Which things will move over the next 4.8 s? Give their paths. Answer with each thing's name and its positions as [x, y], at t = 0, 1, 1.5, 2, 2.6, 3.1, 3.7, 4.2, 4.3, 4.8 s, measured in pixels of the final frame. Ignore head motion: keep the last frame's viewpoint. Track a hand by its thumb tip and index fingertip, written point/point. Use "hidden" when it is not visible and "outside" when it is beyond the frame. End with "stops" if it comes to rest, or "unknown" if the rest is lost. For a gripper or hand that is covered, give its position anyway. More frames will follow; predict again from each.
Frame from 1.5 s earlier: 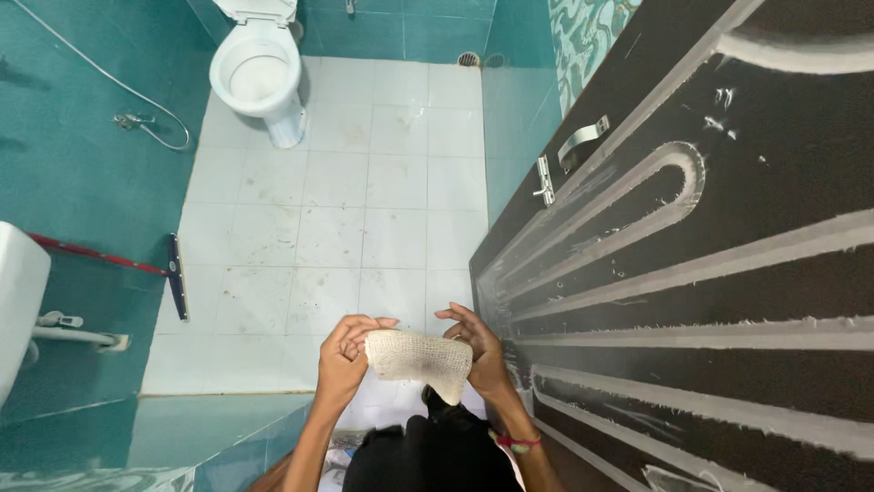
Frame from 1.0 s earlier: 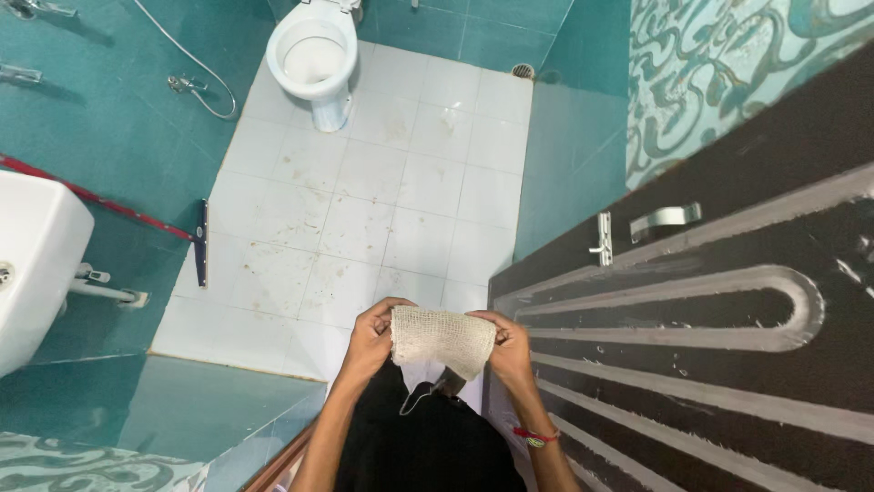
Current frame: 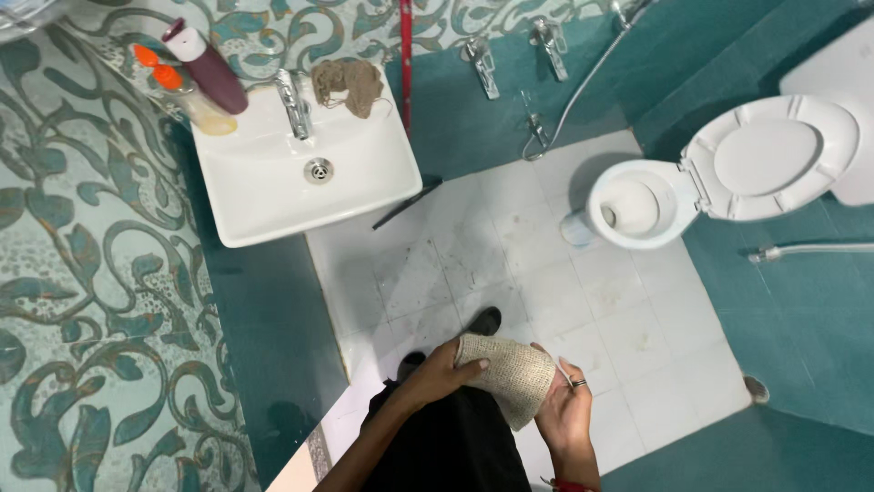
beige woven cloth: [508, 376] [337, 130] [320, 99] [289, 7] outside [259, 12] [316, 93] [319, 99] [319, 97] [323, 127]
left hand: [488, 363]/[491, 346] [327, 137]/[314, 109] [318, 110]/[306, 85] [283, 10]/outside outside [244, 10]/outside [272, 109]/[287, 105] [308, 128]/[310, 117] [306, 119]/[307, 106] [320, 152]/[290, 116]
right hand: [563, 366]/[535, 353] [345, 125]/[342, 104] [345, 105]/[324, 87] outside [352, 74]/[336, 78] [345, 9]/[318, 15] [305, 103]/[300, 85] [328, 148]/[324, 123] [338, 126]/[338, 97] [344, 109]/[347, 105]

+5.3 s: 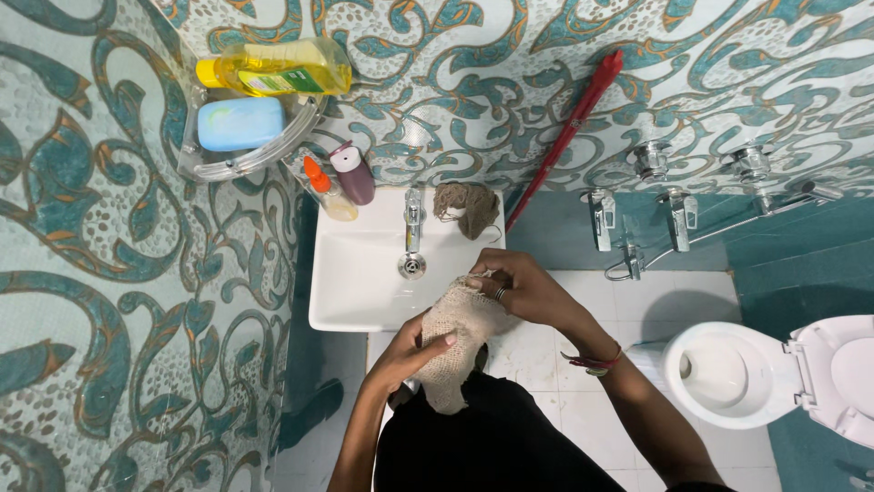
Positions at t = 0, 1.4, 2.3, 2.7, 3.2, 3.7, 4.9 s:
beige woven cloth: [457, 339] [493, 331] [473, 302] [486, 293] [505, 237] [500, 275] [485, 251]
left hand: [453, 342]/[452, 312] [451, 356]/[458, 335] [453, 310]/[464, 293] [478, 305]/[469, 265] [480, 272]/[477, 226] [484, 253]/[488, 237] [468, 274]/[465, 228]
right hand: [475, 286]/[474, 285] [499, 386]/[493, 354] [543, 330]/[555, 308] [509, 295]/[503, 284] [536, 272]/[530, 249] [554, 241]/[531, 215] [492, 248]/[487, 221]

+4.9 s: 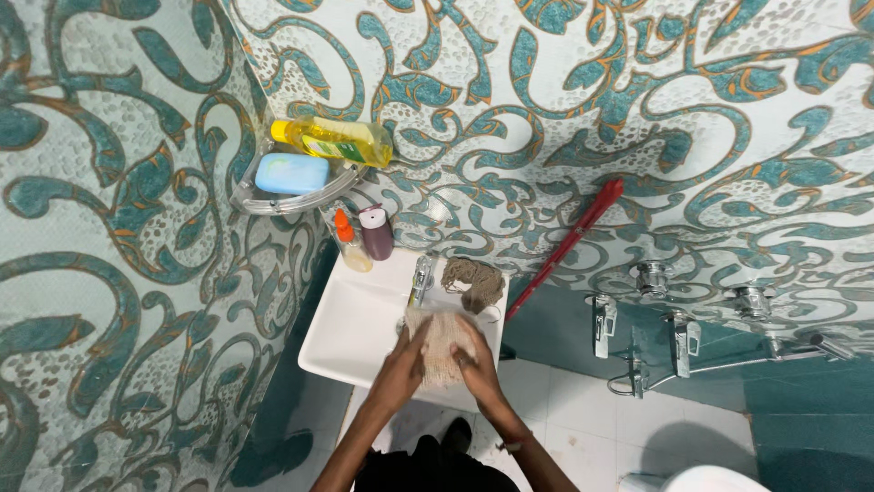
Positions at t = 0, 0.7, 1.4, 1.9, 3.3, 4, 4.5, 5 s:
beige woven cloth: [441, 344] [403, 267] [418, 293] [420, 287] [428, 271] [429, 296] [428, 311] [430, 294]
left hand: [416, 361]/[428, 316] [381, 295]/[391, 253] [394, 293]/[411, 289] [401, 281]/[392, 267] [407, 276]/[419, 252] [409, 296]/[415, 276] [413, 307]/[416, 289] [413, 290]/[415, 273]
right hand: [450, 344]/[456, 316] [417, 279]/[415, 246] [383, 333]/[402, 289] [434, 281]/[464, 268] [448, 281]/[439, 243] [452, 307]/[444, 270] [453, 309]/[446, 277] [444, 286]/[443, 268]

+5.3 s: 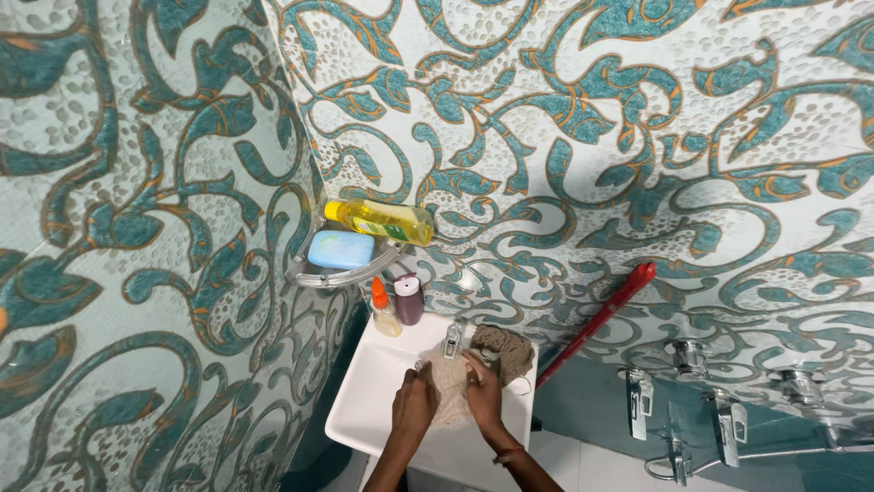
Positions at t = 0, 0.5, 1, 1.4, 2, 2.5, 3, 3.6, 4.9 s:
beige woven cloth: [449, 387] [435, 408] [445, 400] [453, 360] [461, 359] [461, 347] [449, 368] [459, 369] [439, 399]
left hand: [426, 388]/[425, 366] [414, 424]/[412, 394] [421, 406]/[420, 370] [434, 378]/[432, 346] [447, 370]/[450, 336] [450, 363]/[445, 331] [430, 383]/[427, 356] [440, 376]/[441, 351] [419, 411]/[420, 388]
right hand: [467, 368]/[464, 349] [460, 404]/[447, 370] [470, 396]/[454, 363] [474, 373]/[456, 339] [478, 377]/[469, 346] [467, 356]/[457, 332] [471, 383]/[460, 347] [481, 384]/[468, 344] [465, 395]/[434, 371]

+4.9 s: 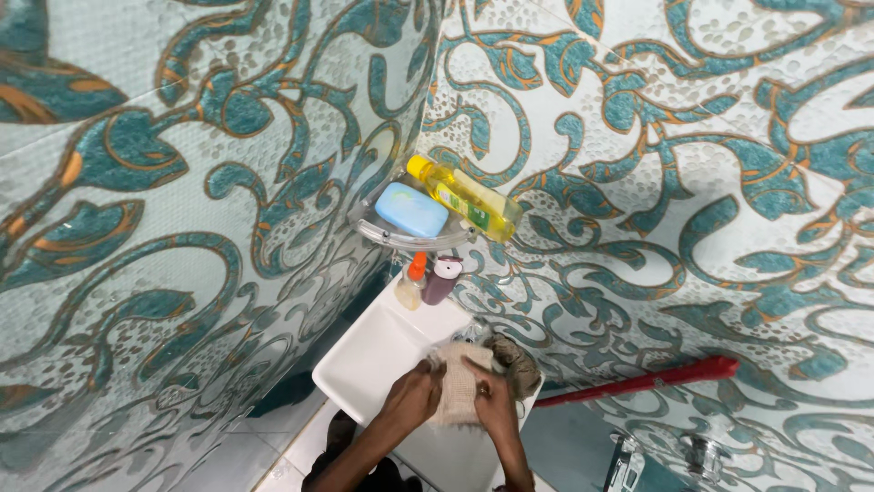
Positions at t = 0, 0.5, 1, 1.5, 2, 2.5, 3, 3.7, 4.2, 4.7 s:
beige woven cloth: [460, 380] [470, 356] [479, 355] [490, 357] [504, 350] [489, 330] [482, 333] [492, 350] [481, 343] [481, 369]
left hand: [437, 383]/[445, 362] [457, 372]/[461, 341] [458, 372]/[468, 339] [469, 367]/[480, 343] [481, 371]/[498, 343] [465, 342]/[478, 314] [455, 339]/[469, 315] [468, 343]/[481, 323] [461, 362]/[479, 324] [462, 383]/[472, 349]
right hand: [486, 387]/[467, 353] [486, 384]/[484, 343] [496, 381]/[488, 341] [504, 384]/[498, 343] [516, 380]/[513, 342] [505, 359]/[501, 314] [498, 359]/[495, 315] [508, 370]/[494, 332] [485, 365]/[490, 334] [490, 372]/[490, 349]

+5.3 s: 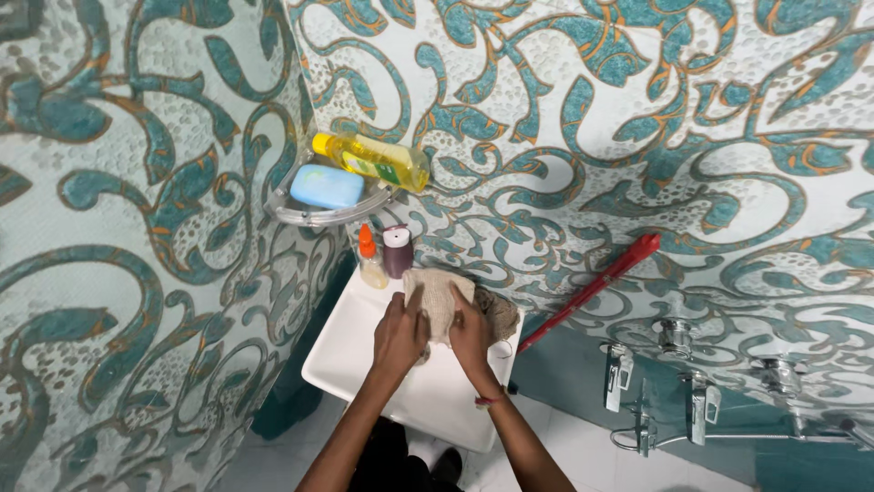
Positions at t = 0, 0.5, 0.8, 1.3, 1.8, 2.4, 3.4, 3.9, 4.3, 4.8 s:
beige woven cloth: [437, 301] [403, 288] [381, 306] [388, 354] outside outside [573, 306] [553, 327] [552, 314] [546, 302]
left hand: [421, 321]/[420, 300] [381, 299]/[388, 279] [361, 319]/[374, 300] [369, 360]/[375, 347] outside/[402, 470] outside/[471, 473] [558, 340]/[565, 295] [542, 342]/[540, 318] [543, 332]/[546, 311] [533, 314]/[539, 290]
right hand: [460, 316]/[453, 282] [432, 306]/[427, 266] [382, 325]/[385, 290] [400, 365]/[396, 329] outside outside [564, 318]/[602, 303] [557, 337]/[572, 323] [562, 338]/[571, 317] [556, 327]/[560, 299]

